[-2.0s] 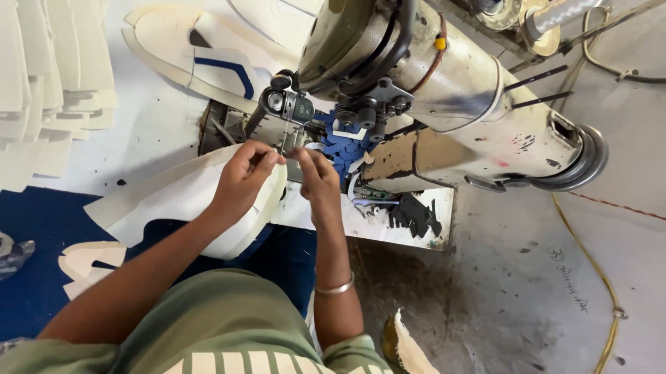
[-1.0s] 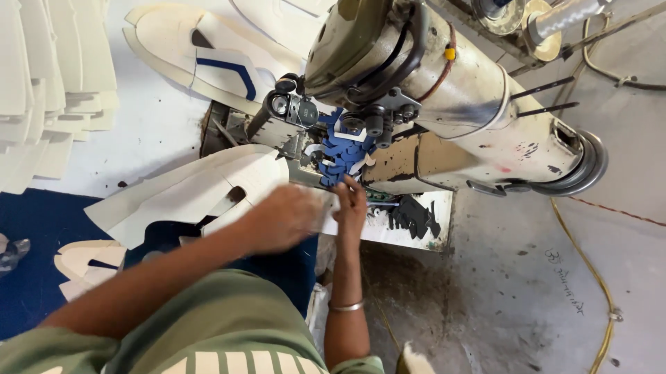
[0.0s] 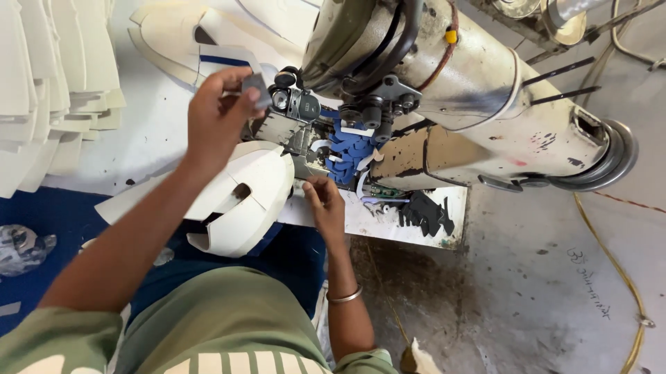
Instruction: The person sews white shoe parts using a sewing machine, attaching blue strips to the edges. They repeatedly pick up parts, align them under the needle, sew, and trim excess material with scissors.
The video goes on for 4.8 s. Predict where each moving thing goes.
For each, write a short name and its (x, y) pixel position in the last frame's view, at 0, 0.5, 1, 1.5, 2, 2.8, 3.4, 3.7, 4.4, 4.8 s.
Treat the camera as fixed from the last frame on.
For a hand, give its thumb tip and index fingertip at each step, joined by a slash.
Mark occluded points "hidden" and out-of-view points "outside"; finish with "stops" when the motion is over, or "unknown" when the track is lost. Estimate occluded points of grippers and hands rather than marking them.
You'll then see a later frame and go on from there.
white shoe upper: (237, 192) (237, 192) (237, 192) (237, 192) (260, 203) (284, 137) (274, 140) (269, 130) (285, 140) (307, 140)
small metal bobbin cover plate: (256, 91) (269, 101) (269, 106) (277, 101) (289, 100) hidden hidden hidden hidden hidden
sewing machine handwheel: (612, 158) (612, 158) (612, 158) (612, 158) (612, 158) (612, 158) (612, 158) (612, 158) (576, 178) (626, 168)
left hand: (250, 92)/(246, 71) (268, 94)/(275, 82) (267, 91)/(272, 82) (272, 144)/(280, 116) (234, 203)/(230, 185) (282, 99)/(296, 77) (281, 105)/(291, 97) (278, 91)/(291, 88) (278, 108)/(290, 94) (291, 120)/(296, 104)
right hand: (306, 185)/(309, 181) (303, 192)/(308, 189) (301, 190)/(306, 188) (301, 188)/(305, 187) (296, 200)/(317, 180) (338, 164)/(331, 164) (294, 185)/(289, 178) (282, 178)/(273, 173) (602, 197)/(601, 198) (571, 200)/(583, 191)

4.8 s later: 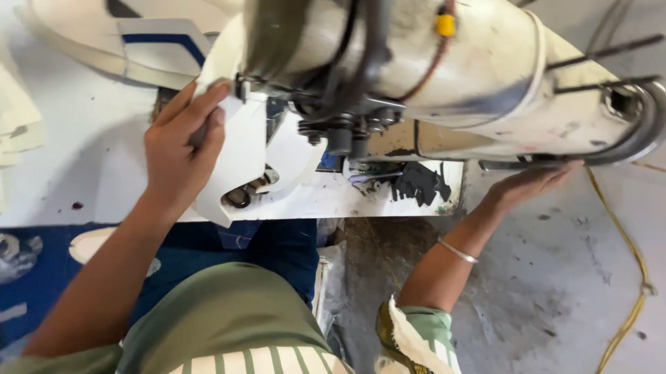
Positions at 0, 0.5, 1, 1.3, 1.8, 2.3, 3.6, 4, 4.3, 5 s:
white shoe upper: (248, 140) (247, 145) (242, 177) (246, 160) (227, 147) (215, 147) (197, 137) (189, 131) (182, 119) (186, 115)
blue angled strip: hidden hidden hidden (303, 209) (224, 161) (217, 159) (209, 142) (208, 127) (211, 112) (216, 89)
left hand: (224, 116)/(226, 94) (208, 121)/(209, 93) (199, 146)/(202, 133) (206, 121)/(205, 98) (201, 118)/(205, 95) (209, 124)/(197, 96) (204, 111)/(194, 77) (200, 114)/(194, 64) (201, 107)/(198, 55) (210, 108)/(185, 38)
right hand: (572, 167)/(585, 154) (338, 116)/(339, 106) (355, 181)/(363, 171) (313, 203)/(310, 197) (231, 164)/(234, 144) (227, 162)/(233, 144) (219, 158)/(246, 123) (218, 141)/(243, 105) (218, 125)/(241, 93) (255, 103)/(260, 110)

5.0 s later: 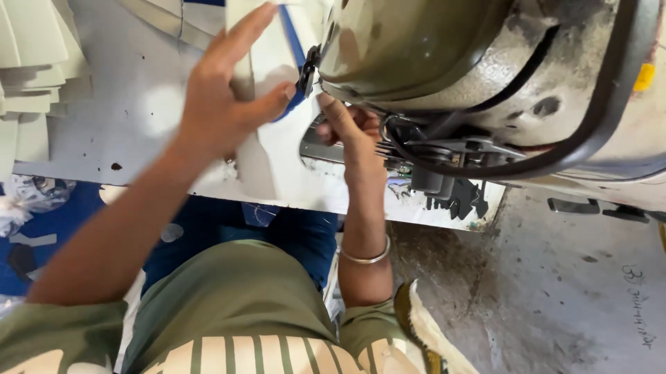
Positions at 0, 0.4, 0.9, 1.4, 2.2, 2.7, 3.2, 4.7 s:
white shoe upper: (273, 114) (274, 99) (281, 86) (219, 96) (303, 154) (308, 149) (301, 156) (250, 110)
blue angled strip: (299, 83) (295, 84) (296, 50) (249, 73) (278, 132) (311, 144) (299, 129) (299, 79)
left hand: (296, 107)/(286, 26) (283, 116)/(279, 61) (288, 105)/(286, 36) (306, 199)/(268, 133) (280, 157)/(276, 99) (309, 167)/(298, 111) (284, 137)/(281, 85) (236, 134)/(223, 101)
right hand: (333, 100)/(334, 106) (303, 146)/(344, 110) (327, 159)/(352, 135) (374, 114)/(363, 118) (325, 189)/(329, 162) (387, 157)/(404, 156) (348, 170)/(364, 156) (334, 104)/(333, 120)

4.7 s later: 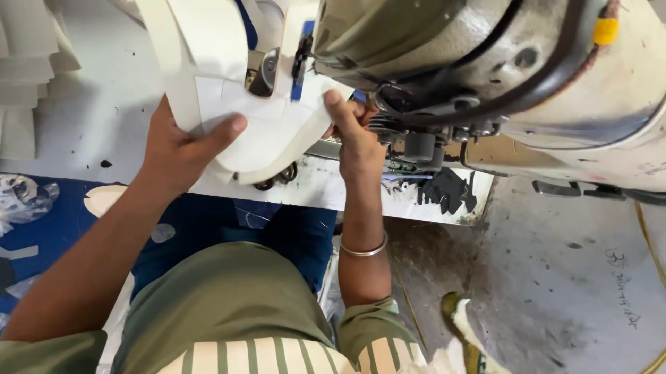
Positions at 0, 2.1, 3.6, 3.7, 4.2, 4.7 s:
white shoe upper: (250, 104) (227, 34) stops
white shoe upper: hidden hidden (268, 102) (269, 99) (303, 116) (317, 145)
right hand: (331, 98)/(330, 114) (266, 175)/(284, 153) (311, 148)/(297, 143) (334, 154)/(323, 152) (650, 195)/(656, 178) (461, 148)/(471, 141)

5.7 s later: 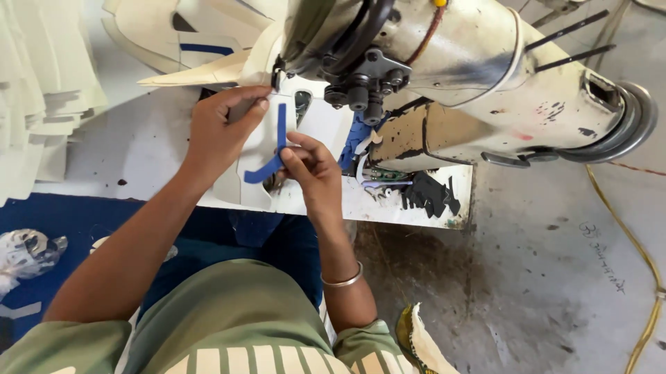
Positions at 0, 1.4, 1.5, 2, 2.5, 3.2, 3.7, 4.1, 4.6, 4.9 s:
white shoe upper: (286, 130) (262, 124) (262, 122) (256, 118) (250, 116) (248, 107) (251, 101) (257, 98) (216, 74) (198, 68)
blue angled strip: (279, 151) (266, 132) (266, 129) (258, 118) (264, 101) (267, 71) (262, 72) (263, 61) (237, 51) (238, 46)
left hand: (263, 103)/(268, 91) (266, 99)/(257, 81) (267, 97)/(259, 77) (265, 96)/(260, 66) (261, 100)/(264, 58) (260, 83)/(256, 30) (257, 102)/(256, 71) (262, 98)/(258, 58) (265, 119)/(232, 65) (248, 175)/(228, 148)
right hand: (290, 154)/(291, 136) (272, 153)/(283, 128) (270, 150)/(283, 125) (266, 138)/(289, 110) (272, 120)/(292, 95) (286, 97)/(292, 90) (274, 128)/(301, 105) (294, 137)/(320, 117) (330, 116)/(341, 106) (295, 136)/(298, 135)

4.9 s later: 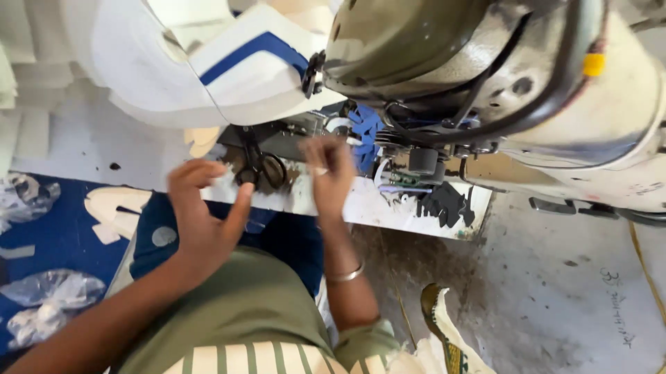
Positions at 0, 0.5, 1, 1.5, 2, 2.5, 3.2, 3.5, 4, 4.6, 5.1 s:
white shoe upper: (203, 138) (198, 131) (180, 138) outside outside hidden hidden hidden hidden hidden hidden
white shoe upper: (213, 68) (213, 68) (213, 68) (213, 68) (213, 68) (276, 163) (284, 132) (301, 151) (298, 155) (254, 138) (252, 118)
blue angled strip: (260, 43) (260, 43) (260, 43) (260, 43) (260, 43) (265, 139) (302, 137) (295, 133) (295, 114) (289, 111) (295, 91)
black scissors: (255, 158) (253, 207) (245, 196) (257, 179) (261, 159) (258, 191) stops
left hand: (257, 193)/(235, 162) (191, 110)/(186, 103) (150, 86)/(127, 64) (193, 53)/(177, 21) (161, 143)/(150, 124) (271, 156)/(272, 105) (303, 149)/(279, 95) (289, 135)/(281, 79) (280, 117)/(280, 68) (236, 172)/(224, 141) (234, 142)/(220, 111)
right hand: (315, 142)/(319, 140) (262, 224)/(269, 222) (253, 214)/(270, 213) (264, 210)/(274, 212) (263, 190)/(272, 179) (301, 198)/(313, 172) (404, 141)/(402, 134) (354, 157)/(373, 145) (339, 161)/(346, 156) (302, 156)/(308, 137) (321, 121)/(330, 110)

